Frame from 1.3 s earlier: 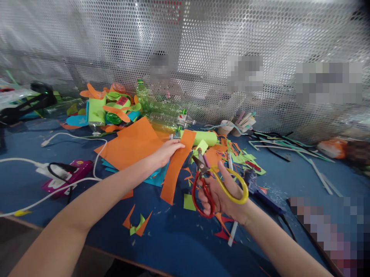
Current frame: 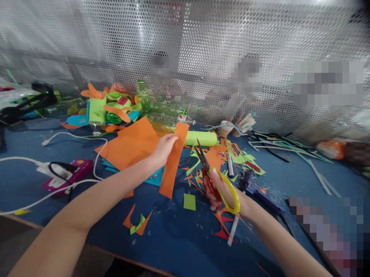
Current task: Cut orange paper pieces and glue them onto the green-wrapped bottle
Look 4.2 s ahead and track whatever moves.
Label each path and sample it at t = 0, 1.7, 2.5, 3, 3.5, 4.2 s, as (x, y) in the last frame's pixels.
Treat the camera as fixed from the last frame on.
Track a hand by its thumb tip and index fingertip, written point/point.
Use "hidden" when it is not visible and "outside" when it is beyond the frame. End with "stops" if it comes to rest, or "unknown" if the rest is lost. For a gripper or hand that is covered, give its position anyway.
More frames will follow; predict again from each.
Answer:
orange paper strip: hidden (185, 175) (196, 181) (198, 182) (196, 182) (192, 182)
right hand: (208, 170)/(209, 190) (209, 175)/(206, 179) (209, 170)/(209, 182) (208, 171)/(210, 181) (208, 172)/(208, 183) (209, 171)/(210, 185)

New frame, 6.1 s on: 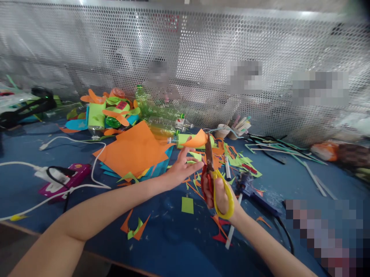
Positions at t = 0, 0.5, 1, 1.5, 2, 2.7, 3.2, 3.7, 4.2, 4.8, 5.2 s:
orange paper strip: (195, 142) (153, 152) (165, 154) (171, 156) (174, 158) (172, 155) (173, 148) (175, 141) (175, 138) (174, 135) (173, 134)
scissors with red and yellow handles: (213, 179) (206, 185) (208, 184) (211, 183) (212, 183) (212, 183) (212, 182) (211, 181) (210, 182) stops
left hand: (202, 162)/(197, 147) (187, 144)/(191, 149) (192, 150)/(198, 154) (194, 154)/(201, 158) (195, 157)/(201, 159) (194, 153)/(200, 158) (191, 149)/(197, 155) (187, 145)/(193, 151) (185, 142)/(187, 149) (184, 138)/(185, 145) (183, 137)/(185, 144)
right hand: (212, 176)/(206, 186) (206, 187)/(198, 194) (209, 186)/(198, 191) (214, 184)/(202, 189) (215, 184)/(200, 189) (214, 181)/(204, 188) (211, 180)/(203, 189) (209, 180)/(204, 188) (206, 181)/(203, 190) (201, 182)/(204, 192) (201, 183)/(205, 193)

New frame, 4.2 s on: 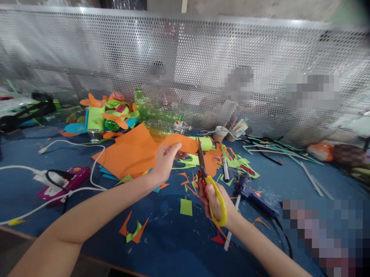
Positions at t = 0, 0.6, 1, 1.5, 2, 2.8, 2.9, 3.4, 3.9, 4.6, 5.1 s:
orange paper strip: (173, 140) (171, 137) (171, 136) (172, 135) (174, 134) (175, 135) (175, 135) (176, 134) (176, 133) (194, 155) (194, 183)
scissors with red and yellow handles: (208, 183) (205, 183) (205, 183) (205, 184) (206, 184) (207, 183) (207, 183) (206, 183) (206, 183) (220, 171) (222, 173)
left hand: (182, 144)/(185, 151) (182, 140)/(183, 147) (180, 140)/(183, 146) (182, 141)/(183, 142) (185, 146)/(184, 150) (186, 148)/(185, 151) (186, 147)/(185, 151) (186, 146)/(185, 146) (185, 146)/(184, 145) (194, 169)/(198, 151) (192, 190)/(202, 167)
right hand: (203, 182)/(201, 191) (198, 184)/(202, 194) (199, 184)/(203, 194) (201, 186)/(201, 201) (202, 186)/(199, 194) (203, 184)/(202, 193) (203, 184)/(202, 193) (200, 184)/(204, 194) (200, 184)/(205, 194) (199, 175)/(210, 177) (201, 174)/(213, 176)

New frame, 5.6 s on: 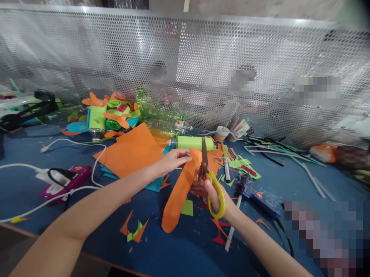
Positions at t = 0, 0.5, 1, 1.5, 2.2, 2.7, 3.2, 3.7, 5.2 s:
orange paper strip: (182, 189) (177, 177) (180, 179) (180, 179) (195, 189) (195, 189) (186, 182) (182, 179) (168, 158)
scissors with red and yellow handles: (216, 177) (207, 182) hidden hidden (212, 183) (212, 182) (211, 182) stops
left hand: (194, 159)/(197, 157) (190, 150)/(192, 147) (195, 152)/(194, 150) (195, 152)/(193, 149) (198, 156)/(197, 153) (197, 155)/(197, 152) (196, 152)/(195, 152) (193, 151)/(192, 150) (185, 142)/(186, 143)

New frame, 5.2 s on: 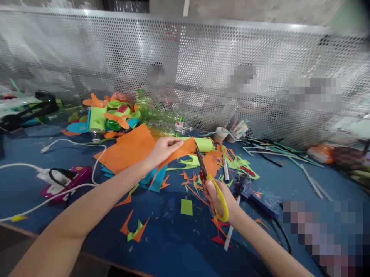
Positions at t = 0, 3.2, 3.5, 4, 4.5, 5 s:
orange paper strip: (168, 158) hidden (176, 161) (176, 161) (176, 161) (174, 156)
right hand: (203, 180)/(207, 191) (203, 188)/(196, 190) (203, 186)/(196, 188) (205, 187)/(197, 190) (205, 187)/(198, 190) (205, 185)/(203, 193)

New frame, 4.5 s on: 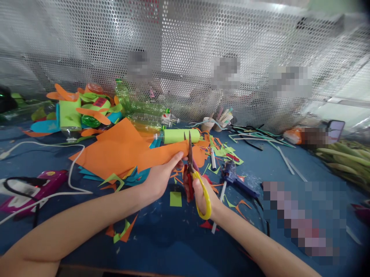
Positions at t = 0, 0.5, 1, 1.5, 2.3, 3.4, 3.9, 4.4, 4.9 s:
orange paper strip: (160, 155) (158, 150) (156, 148) (157, 142) (157, 136) (163, 136) (163, 136) (164, 135) (162, 126)
left hand: (181, 154)/(183, 158) (179, 150)/(181, 155) (178, 149)/(179, 151) (174, 146)/(177, 153) (173, 142)/(173, 144) (177, 146)/(178, 146) (177, 146)/(178, 145) (176, 145)/(177, 142) (176, 143)/(172, 134)
right hand: (192, 178)/(185, 182) (191, 176)/(190, 184) (190, 176)/(192, 185) (188, 175)/(193, 185) (188, 176)/(187, 188) (190, 174)/(191, 185) (191, 174)/(192, 185) stops

